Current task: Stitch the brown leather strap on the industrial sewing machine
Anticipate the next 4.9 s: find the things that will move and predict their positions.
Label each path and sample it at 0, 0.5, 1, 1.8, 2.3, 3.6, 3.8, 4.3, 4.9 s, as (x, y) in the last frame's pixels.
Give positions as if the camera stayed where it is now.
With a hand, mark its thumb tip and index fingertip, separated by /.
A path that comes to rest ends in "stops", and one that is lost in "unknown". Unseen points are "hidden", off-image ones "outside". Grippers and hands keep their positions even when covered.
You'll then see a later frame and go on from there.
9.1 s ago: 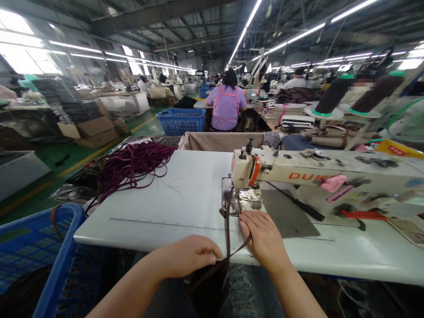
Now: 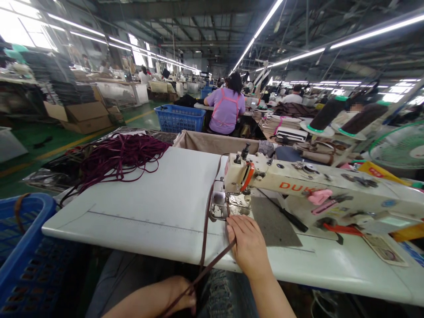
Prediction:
brown leather strap: (207, 221) (218, 230) (216, 231) (194, 194) (185, 226) (175, 190) (174, 215) (181, 209) (189, 215)

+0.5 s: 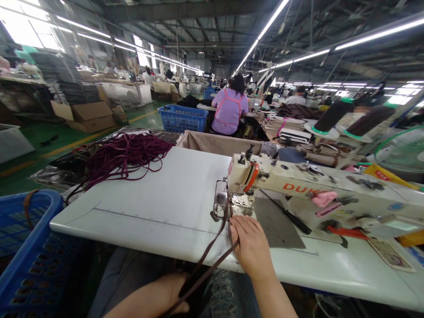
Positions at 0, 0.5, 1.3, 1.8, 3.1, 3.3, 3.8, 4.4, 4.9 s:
brown leather strap: (221, 230) (220, 230) (198, 193) (189, 225) (179, 189) (178, 213) (185, 208) (193, 214) (196, 202)

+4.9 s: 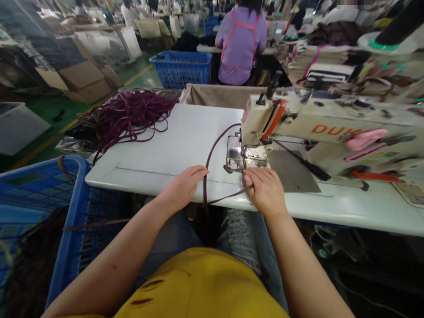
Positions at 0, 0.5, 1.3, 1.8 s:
brown leather strap: (209, 157) (218, 179) (221, 163) (225, 179)
left hand: (194, 181)/(209, 174) (194, 190)/(210, 191) (211, 186)/(228, 180) (212, 205)/(222, 213)

